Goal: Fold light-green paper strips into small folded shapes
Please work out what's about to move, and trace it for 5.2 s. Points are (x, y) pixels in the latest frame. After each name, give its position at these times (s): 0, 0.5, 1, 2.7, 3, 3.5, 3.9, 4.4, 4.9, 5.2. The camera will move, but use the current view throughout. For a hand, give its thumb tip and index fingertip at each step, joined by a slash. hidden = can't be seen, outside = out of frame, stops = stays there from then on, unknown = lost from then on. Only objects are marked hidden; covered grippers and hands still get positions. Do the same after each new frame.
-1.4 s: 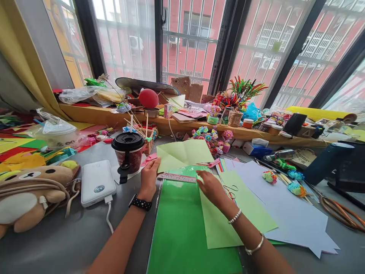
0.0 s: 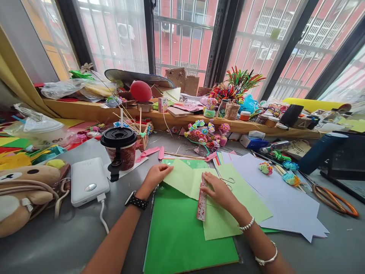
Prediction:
small creased light-green paper: (185, 179) (184, 178) (183, 177) (182, 177) (183, 177) (189, 176) (190, 184) (191, 180) (203, 173) (202, 170)
pink patterned ruler: (202, 197) (199, 193) (196, 193) stops
left hand: (175, 168)/(173, 175) (175, 168)/(172, 176) (175, 168)/(172, 176) (176, 168)/(170, 175) (182, 167)/(174, 170) (187, 162)/(186, 165) (195, 164)/(195, 167) (189, 168)/(188, 167) (194, 170)/(195, 172) (190, 172)/(192, 175)
right hand: (202, 188)/(202, 174) (200, 185)/(199, 172) (196, 190)/(197, 175) (195, 190)/(194, 176) (195, 190)/(194, 175) (194, 190)/(193, 176) (194, 191)/(192, 178) (194, 192)/(195, 180) (194, 190)/(194, 181) (194, 197)/(195, 181)

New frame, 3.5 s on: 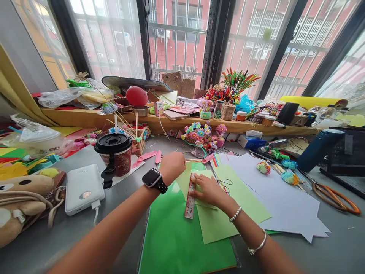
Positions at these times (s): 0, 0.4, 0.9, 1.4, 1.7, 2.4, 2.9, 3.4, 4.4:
small creased light-green paper: (185, 179) (185, 187) (187, 183) (198, 176) (197, 172) (194, 166) (176, 178) (190, 162) (185, 169)
pink patterned ruler: (191, 196) (190, 197) (191, 197) (190, 200) (191, 199) (190, 202) (195, 191) (192, 204) (192, 204)
left hand: (182, 166)/(182, 168) (190, 166)/(190, 170) (184, 171)/(184, 170) (189, 173)/(190, 175) (184, 176)/(186, 179) (178, 169)/(174, 176) (165, 174)/(164, 176) (182, 166)/(181, 167) (178, 162)/(182, 164)
right hand: (190, 194)/(190, 179) (190, 195)/(189, 181) (190, 195)/(192, 183) (190, 193)/(191, 184) (191, 200)/(192, 184) (188, 203)/(189, 178) (193, 188)/(195, 173) (199, 162)/(198, 162) (197, 174)/(186, 161)

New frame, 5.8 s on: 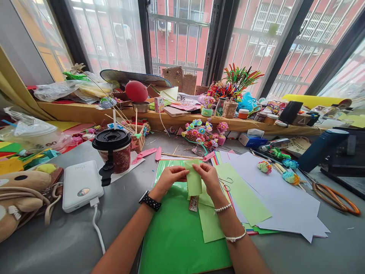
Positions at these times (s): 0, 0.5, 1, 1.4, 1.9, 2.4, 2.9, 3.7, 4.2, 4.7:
small creased light-green paper: (194, 178) (192, 181) (192, 181) (192, 182) (191, 178) (188, 177) (191, 170) (185, 164) (185, 163) (192, 178)
left hand: (190, 172)/(192, 171) (188, 170)/(187, 171) (187, 169)/(188, 170) (187, 168)/(186, 171) (185, 166)/(184, 169) (182, 166)/(183, 167) (189, 172)/(188, 173) (188, 172)/(187, 172) (188, 172)/(187, 172) (190, 174)/(188, 176)
right hand: (194, 166)/(194, 170) (191, 168)/(192, 172) (191, 168)/(192, 172) (190, 168)/(193, 173) (193, 168)/(193, 171) (189, 173)/(190, 175) (194, 168)/(193, 169) (190, 171)/(191, 172) (190, 171)/(192, 175) (194, 167)/(193, 171)

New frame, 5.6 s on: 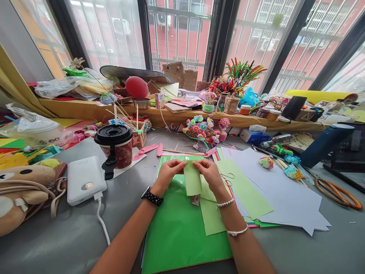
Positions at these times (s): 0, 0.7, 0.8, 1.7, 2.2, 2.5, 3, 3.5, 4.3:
small creased light-green paper: (192, 178) (195, 179) (194, 179) (194, 178) (190, 178) (186, 168) (189, 170) (189, 171) (188, 173)
left hand: (188, 163)/(187, 166) (188, 163)/(187, 166) (188, 164)/(187, 166) (188, 164)/(188, 163) (188, 166)/(186, 168) (181, 159)/(179, 160) (186, 162)/(184, 164) (183, 161)/(184, 164) (187, 165)/(188, 166)

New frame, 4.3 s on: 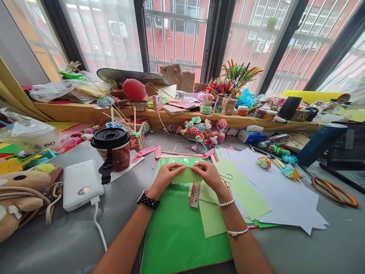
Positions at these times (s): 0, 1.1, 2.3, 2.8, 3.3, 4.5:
small creased light-green paper: (186, 175) (180, 176) (186, 181) (184, 182) (184, 183) (181, 181)

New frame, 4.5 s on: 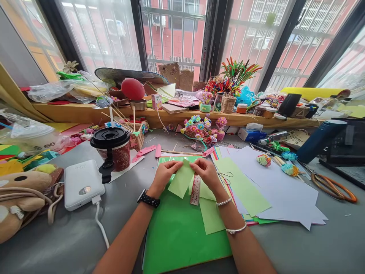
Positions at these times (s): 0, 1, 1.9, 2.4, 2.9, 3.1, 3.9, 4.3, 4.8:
small creased light-green paper: (181, 180) (184, 185) (188, 175) (195, 159) (185, 167) (189, 166) (186, 161) (182, 168) (186, 173)
left hand: (183, 163)/(184, 166) (186, 174)/(187, 178) (183, 168)/(182, 172) (180, 163)/(180, 163) (180, 161)/(181, 161) (185, 164)/(185, 165) (185, 164)/(186, 165) (182, 162)/(182, 161) (183, 167)/(183, 168)
right hand: (191, 164)/(194, 170) (190, 172)/(189, 174) (195, 165)/(195, 167) (206, 156)/(204, 158) (193, 166)/(192, 168) (193, 164)/(194, 167) (193, 164)/(192, 166) (191, 169)/(189, 171) (197, 166)/(195, 167)

